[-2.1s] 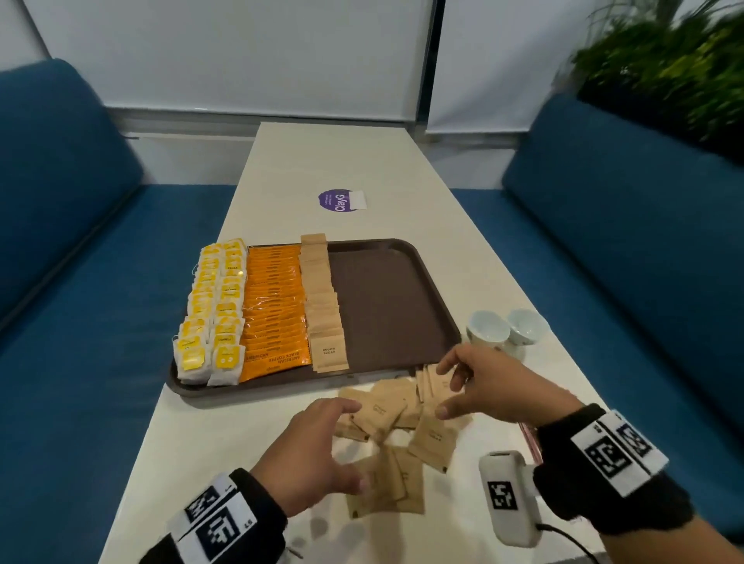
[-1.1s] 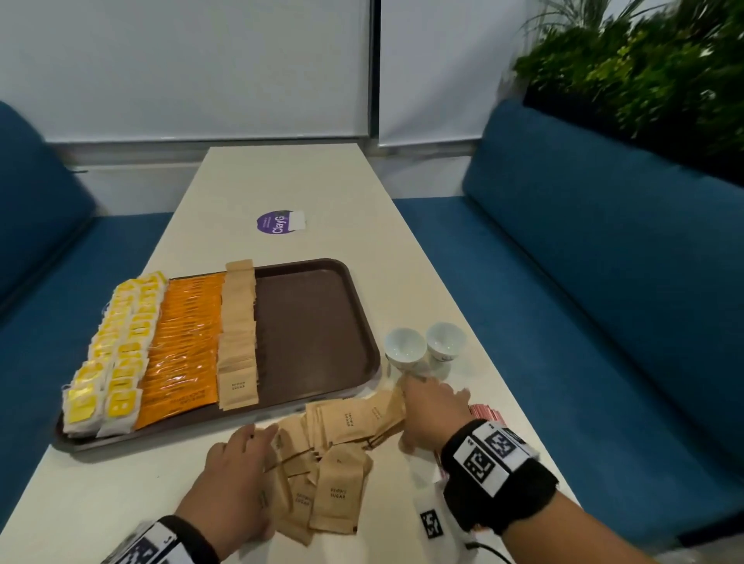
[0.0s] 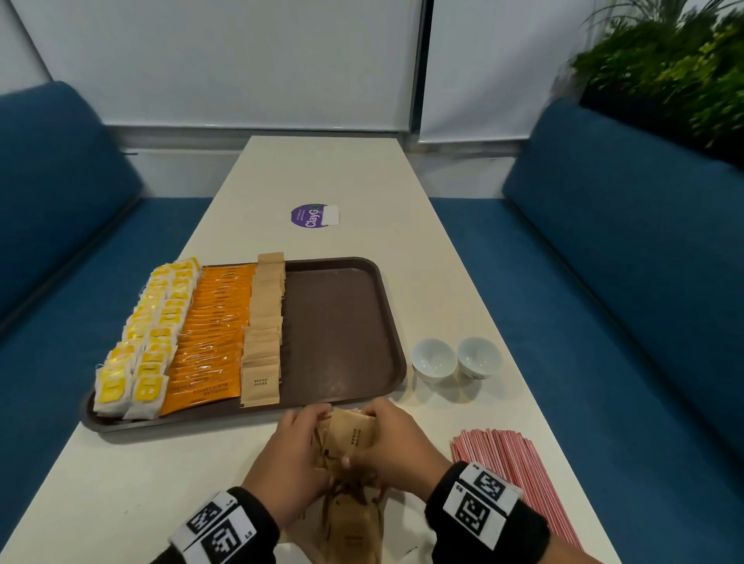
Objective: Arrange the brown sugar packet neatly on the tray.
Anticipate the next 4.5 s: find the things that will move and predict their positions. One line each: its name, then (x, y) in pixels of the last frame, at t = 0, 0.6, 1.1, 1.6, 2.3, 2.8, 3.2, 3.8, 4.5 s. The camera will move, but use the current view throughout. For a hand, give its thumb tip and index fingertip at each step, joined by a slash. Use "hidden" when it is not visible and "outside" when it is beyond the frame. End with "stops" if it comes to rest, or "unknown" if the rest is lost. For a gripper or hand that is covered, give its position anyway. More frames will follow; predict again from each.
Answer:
bunch of brown sugar packets: (345, 436) (327, 406) (224, 414) (181, 430) (234, 362) (224, 357) (217, 360) (213, 365) (201, 360)
brown sugar packet: hidden hidden hidden (172, 403) (283, 277) (298, 267) (290, 263) (270, 252) (270, 252)
brown sugar packet: hidden hidden hidden hidden hidden hidden hidden (217, 337) (294, 269)
left hand: (345, 467)/(338, 402) (332, 422)/(312, 362) (228, 395)/(237, 372) (189, 427)/(198, 388) (245, 366)/(239, 340) (231, 359)/(224, 333) (227, 359)/(224, 336) (228, 366)/(231, 337) (219, 367)/(225, 343)
right hand: (340, 457)/(355, 421) (317, 429)/(334, 399) (214, 428)/(232, 371) (199, 392)/(216, 389) (301, 271)/(298, 273) (310, 255)/(309, 251) (286, 251)/(297, 244) (235, 337)/(236, 342) (305, 262)/(306, 261)

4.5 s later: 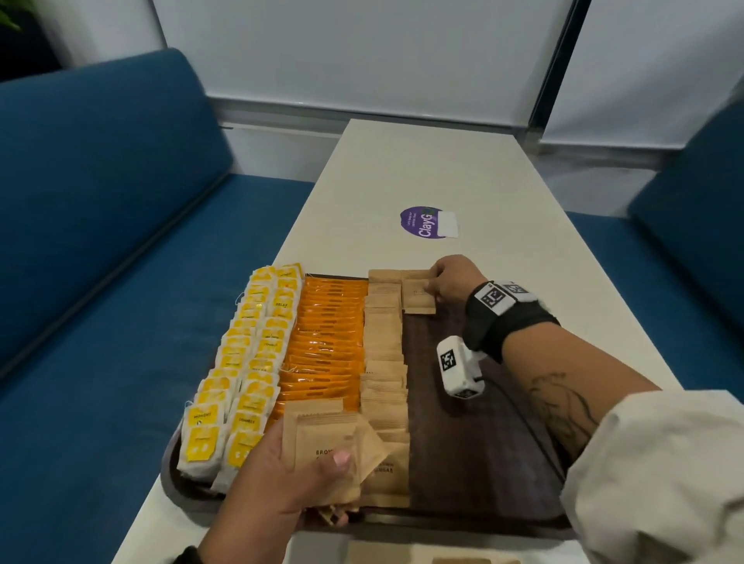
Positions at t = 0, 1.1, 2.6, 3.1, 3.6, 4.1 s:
bunch of brown sugar packets: (330, 451) (348, 488) (342, 476) (369, 485) (345, 465) (349, 470)
brown sugar packet: (418, 297) (427, 321) hidden hidden hidden hidden
brown sugar packet: hidden (393, 453) (416, 308) hidden hidden hidden
brown sugar packet: hidden hidden (319, 452) (401, 344) (417, 309) (417, 314)
brown sugar packet: hidden hidden hidden (383, 478) (355, 450) (361, 455)
left hand: (374, 495)/(351, 412) (365, 465)/(369, 439) (331, 475)/(341, 435) (371, 492)/(369, 455) (345, 473)/(342, 442) (351, 475)/(341, 430)
right hand: (427, 286)/(427, 284) (397, 437)/(405, 432) (398, 315)/(410, 310) (423, 339)/(427, 346) (428, 307)/(430, 315) (413, 304)/(425, 313)

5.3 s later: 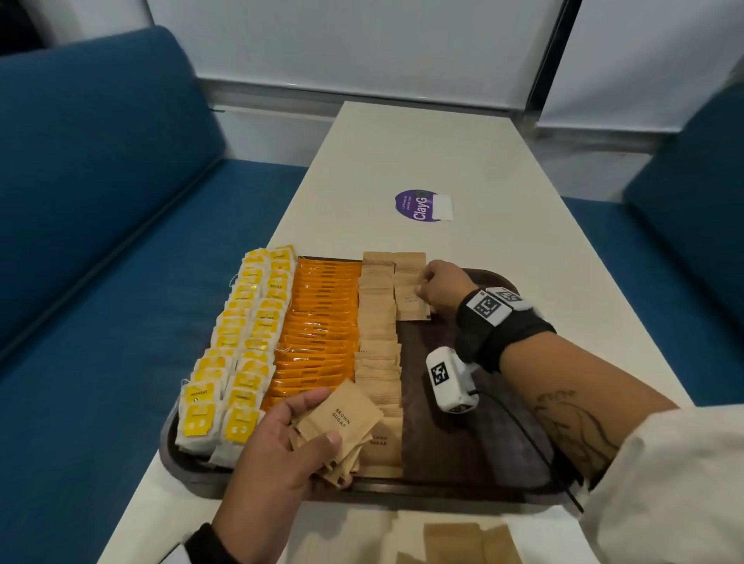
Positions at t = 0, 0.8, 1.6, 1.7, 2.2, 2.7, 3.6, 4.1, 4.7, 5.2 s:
bunch of brown sugar packets: (338, 429) (353, 460) (318, 429) (316, 430) (328, 441) (351, 470) (339, 439) (352, 458) hidden hidden
brown sugar packet: (412, 302) (418, 316) hidden hidden hidden hidden hidden hidden hidden hidden
brown sugar packet: (343, 417) (373, 437) (413, 308) (412, 310) (410, 316) (410, 316) hidden hidden hidden hidden
brown sugar packet: hidden hidden (317, 419) (315, 419) (326, 428) (359, 415) (412, 319) (415, 327) (415, 327) hidden
brown sugar packet: hidden hidden hidden hidden hidden hidden (341, 436) (361, 451) (443, 347) (415, 328)
brown sugar packet: hidden hidden hidden hidden hidden hidden hidden hidden (355, 474) (337, 451)
left hand: (341, 437)/(336, 394) (364, 450)/(355, 410) (324, 437)/(312, 394) (323, 435)/(311, 393) (338, 446)/(316, 404) (347, 474)/(346, 421) (338, 447)/(329, 401) (355, 455)/(337, 408) (351, 463)/(346, 422) (335, 450)/(333, 423)
right hand: (416, 286)/(420, 279) (373, 441)/(388, 430) (409, 292)/(414, 291) (405, 293)/(413, 292) (354, 369)/(376, 371) (368, 424)/(370, 421) (416, 309)/(427, 302) (363, 451)/(376, 429) (449, 344)/(449, 342) (416, 323)/(419, 315)

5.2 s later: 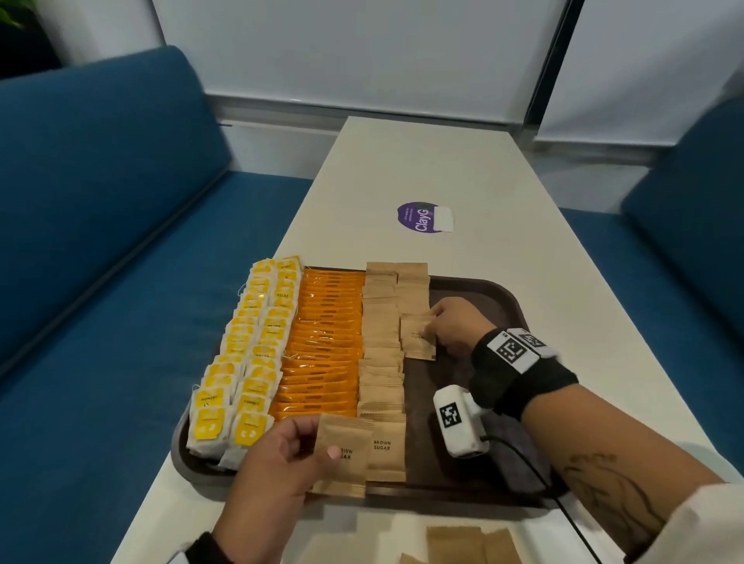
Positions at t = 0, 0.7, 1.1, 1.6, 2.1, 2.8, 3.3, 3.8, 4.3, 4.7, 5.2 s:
bunch of brown sugar packets: (465, 547) (465, 547) (465, 547) (465, 547) (465, 547) outside outside outside outside outside outside
brown sugar packet: (417, 336) (421, 353) hidden hidden hidden hidden hidden hidden hidden hidden hidden
brown sugar packet: (342, 455) (376, 472) (436, 359) (420, 348) stops
left hand: (340, 454)/(338, 427) (371, 464)/(360, 434) (376, 500)/(370, 461) outside/(348, 451) (358, 534)/(351, 464) outside/(477, 548) outside/(465, 550) outside outside outside outside
right hand: (419, 331)/(421, 324) (390, 475)/(396, 453) (447, 355)/(451, 357) (425, 347)/(434, 346) (451, 376)/(463, 364) outside outside outside outside outside outside

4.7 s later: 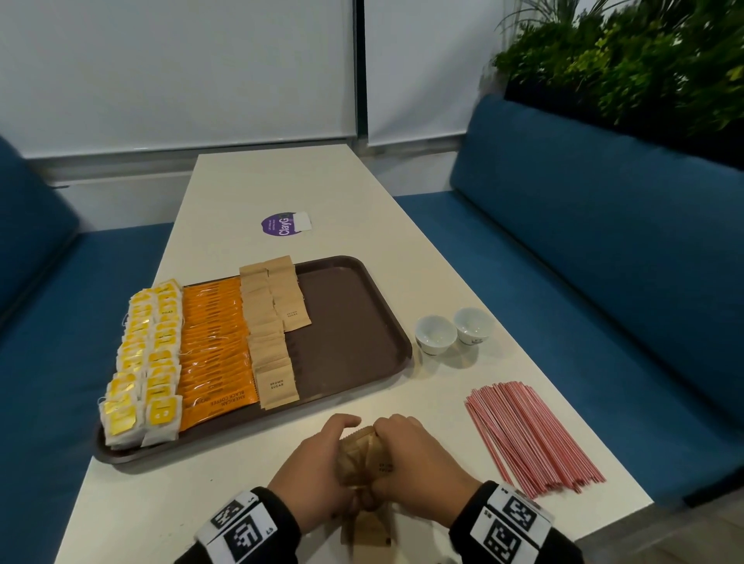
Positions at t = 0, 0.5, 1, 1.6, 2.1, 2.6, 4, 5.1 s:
bunch of brown sugar packets: (363, 457) (366, 458) (326, 422) (321, 426) (326, 423) (322, 425) (255, 415) (258, 416)
brown sugar packet: hidden hidden (413, 468) (409, 499) (355, 433) hidden hidden hidden
brown sugar packet: hidden hidden hidden hidden hidden hidden (306, 318) (280, 313)
brown sugar packet: hidden hidden hidden hidden hidden hidden (268, 404) (290, 365)
left hand: (358, 495)/(363, 416) (368, 492)/(367, 447) (334, 458)/(325, 414) (324, 451)/(320, 411) (331, 452)/(330, 413) (323, 430)/(314, 399) (264, 420)/(250, 397) (259, 410)/(251, 387)
right hand: (367, 484)/(371, 450) (371, 481)/(369, 454) (396, 410)/(384, 398) (404, 499)/(404, 461) (354, 385)/(352, 391) (375, 416)/(365, 410) (300, 305)/(300, 302) (289, 374)/(291, 369)

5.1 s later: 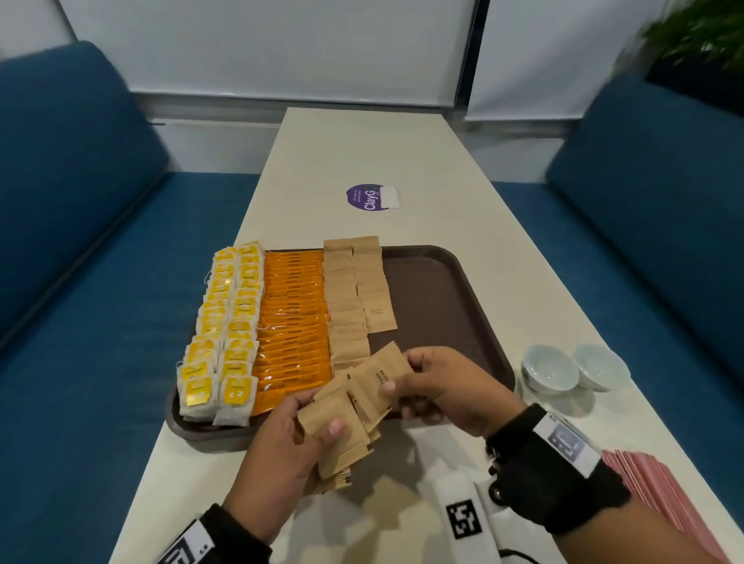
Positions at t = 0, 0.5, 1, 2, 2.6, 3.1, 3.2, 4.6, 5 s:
bunch of brown sugar packets: (341, 430) (341, 421) (337, 425) (362, 433) (349, 427) (355, 426) (359, 445) (371, 460) (362, 461)
brown sugar packet: (381, 377) (387, 314) (382, 323) (381, 323) hidden hidden hidden hidden hidden
brown sugar packet: hidden hidden hidden (406, 335) (384, 332) stops
brown sugar packet: hidden hidden hidden hidden hidden (351, 405) (364, 394) (412, 419) (387, 424)
left hand: (341, 422)/(334, 391) (338, 414)/(329, 388) (337, 421)/(328, 394) (365, 424)/(356, 390) (355, 422)/(341, 390) (362, 414)/(352, 385) (366, 413)/(362, 387) (383, 440)/(387, 409) (376, 438)/(372, 419)
right hand: (381, 389)/(382, 383) (391, 309)/(394, 297) (380, 315)/(390, 296) (414, 334)/(416, 323) (383, 331)/(392, 325) (357, 440)/(357, 383) (356, 424)/(366, 388) (424, 406)/(434, 413) (374, 398)/(370, 398)

